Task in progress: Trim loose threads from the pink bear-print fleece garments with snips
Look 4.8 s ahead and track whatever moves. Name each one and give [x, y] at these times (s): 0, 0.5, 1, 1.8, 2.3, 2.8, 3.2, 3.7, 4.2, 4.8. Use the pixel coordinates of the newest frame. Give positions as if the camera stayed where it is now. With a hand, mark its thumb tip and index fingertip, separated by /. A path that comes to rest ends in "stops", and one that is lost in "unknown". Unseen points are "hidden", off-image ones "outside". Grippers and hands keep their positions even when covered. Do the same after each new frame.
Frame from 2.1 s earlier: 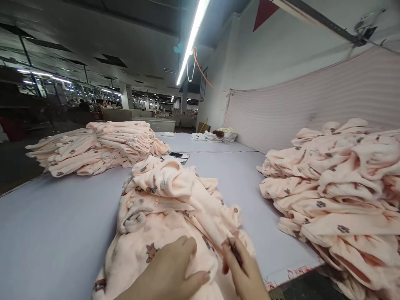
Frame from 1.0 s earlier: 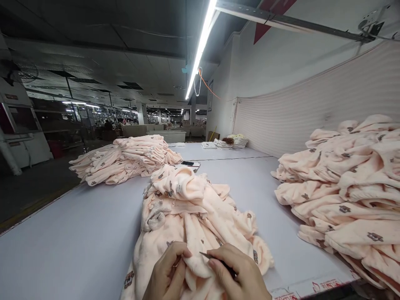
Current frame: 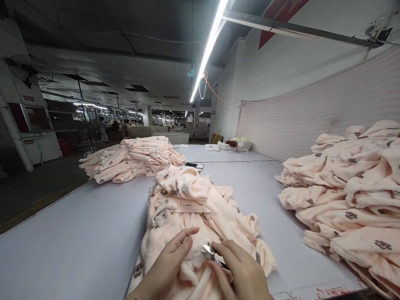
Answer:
black thread snips: [216, 257] [241, 262] outside outside [221, 286] [222, 299] [220, 289] [243, 284] outside outside
pink bear-print fleece garments: [195, 238] [201, 250] [206, 257] [201, 261] [198, 259] [199, 260] [200, 259] [202, 263] [197, 261] [197, 261]
left hand: [195, 235]/[198, 231] [209, 262]/[208, 264] [203, 281]/[209, 285] [181, 295]/outside [193, 279]/[201, 271] [189, 272]/[202, 253] [197, 271]/[208, 247] [203, 270]/[197, 276] outside outside/[211, 298]
right hand: [212, 257]/[208, 248] [240, 270]/[236, 269] [222, 296]/[227, 284] outside [222, 294]/[220, 298] [214, 297]/[210, 286] [218, 287]/[213, 282] [236, 288]/outside outside outside/[219, 291]

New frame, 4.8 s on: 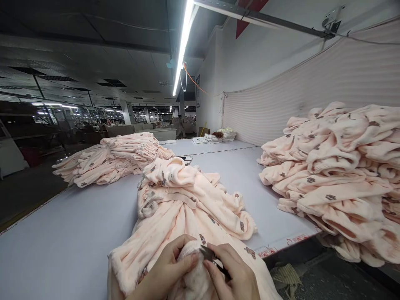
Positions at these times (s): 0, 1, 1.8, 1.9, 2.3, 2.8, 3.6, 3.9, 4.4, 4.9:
black thread snips: [214, 260] [217, 260] [229, 264] [227, 261] [219, 272] [208, 278] [224, 281] [223, 296] [218, 288] [232, 271]
pink bear-print fleece garments: [186, 232] [187, 233] [188, 239] [189, 238] [186, 238] stops
left hand: [200, 257]/[200, 256] [188, 270]/[184, 277] [176, 257]/[178, 251] [193, 271]/[192, 268] [176, 265]/[173, 265] [196, 282]/[189, 280] [184, 285]/[187, 290] [183, 292]/outside [179, 290]/outside [184, 272]/[189, 257]
right hand: [212, 263]/[207, 251] [203, 270]/[210, 272] [220, 260]/[222, 271] [222, 259]/[226, 272] [214, 280]/[212, 282] [209, 284]/[205, 268] [219, 280]/[220, 287] outside/[214, 293] [211, 287]/[205, 285] [229, 267]/[229, 282]

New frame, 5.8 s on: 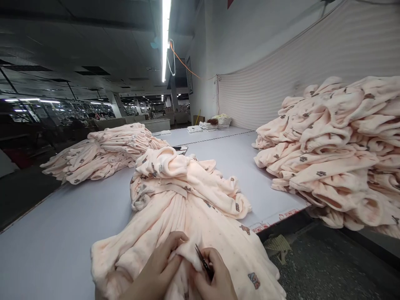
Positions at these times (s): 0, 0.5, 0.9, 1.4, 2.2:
black thread snips: [204, 263] [202, 271] [208, 248] [204, 256] [218, 249]
left hand: [178, 256]/[186, 253] [167, 273]/[176, 273] [174, 244]/[179, 243] [175, 238]/[185, 228] [192, 276]/[197, 273]
right hand: [200, 270]/[201, 265] [199, 272]/[194, 268] [202, 252]/[204, 258] [196, 257]/[193, 250] [211, 246]/[211, 252]

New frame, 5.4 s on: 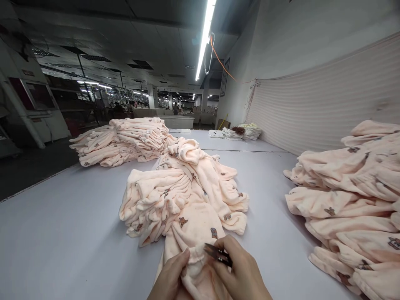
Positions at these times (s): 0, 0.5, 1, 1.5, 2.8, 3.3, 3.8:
black thread snips: [218, 254] [214, 258] [215, 262] outside [211, 273] [211, 268] [209, 256]
pink bear-print fleece garments: [193, 217] [192, 217] [193, 219] [192, 227] [189, 224] stops
left hand: [193, 247]/[206, 253] [189, 247]/[203, 249] [194, 247]/[205, 264] [197, 235]/[204, 242] [177, 284]/[176, 287] [185, 256]/[195, 261] [192, 249]/[203, 252]
right hand: [218, 257]/[213, 251] [212, 255]/[206, 249] [214, 261]/[208, 252] outside/[198, 292] [206, 280]/[199, 269] [210, 267]/[206, 263] [211, 266]/[205, 258]

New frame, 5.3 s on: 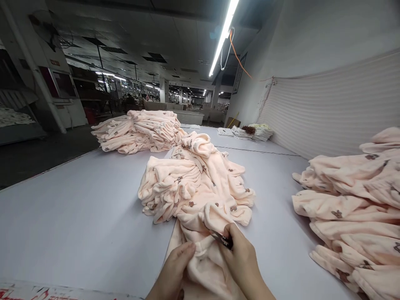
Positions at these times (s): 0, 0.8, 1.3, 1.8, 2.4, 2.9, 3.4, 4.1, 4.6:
black thread snips: [223, 239] [224, 251] [217, 275] [224, 254] [224, 256] [224, 248] [214, 252] [227, 252] [237, 234]
left hand: [199, 244]/[206, 260] [202, 239]/[213, 248] [218, 225]/[225, 230] [210, 282]/[206, 269] [198, 266]/[199, 266] [195, 238]/[208, 235] [196, 241]/[212, 240] [193, 232]/[211, 233] [199, 217]/[222, 230]
right hand: [222, 240]/[225, 246] [217, 251]/[213, 248] [211, 286]/[208, 267] [216, 255]/[211, 251] [217, 258]/[210, 258] [218, 252]/[216, 246] [216, 256]/[210, 248] [218, 250]/[212, 245] [230, 235]/[226, 232]

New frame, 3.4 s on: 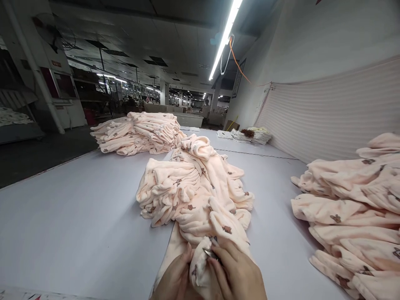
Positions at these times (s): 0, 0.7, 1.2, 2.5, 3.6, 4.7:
black thread snips: [212, 256] [226, 257] [236, 238] [207, 241] [202, 238] [213, 254]
pink bear-print fleece garments: [201, 215] [202, 215] [201, 214] [201, 208] [200, 205] [201, 212]
left hand: [195, 244]/[211, 244] [192, 236]/[210, 237] [198, 220]/[221, 233] [190, 250]/[190, 240] [186, 225]/[198, 230] [190, 223]/[192, 223]
right hand: [215, 260]/[209, 252] [217, 254]/[211, 249] [230, 239]/[225, 235] [206, 244]/[200, 242] [201, 239]/[198, 233] [210, 259]/[202, 255]

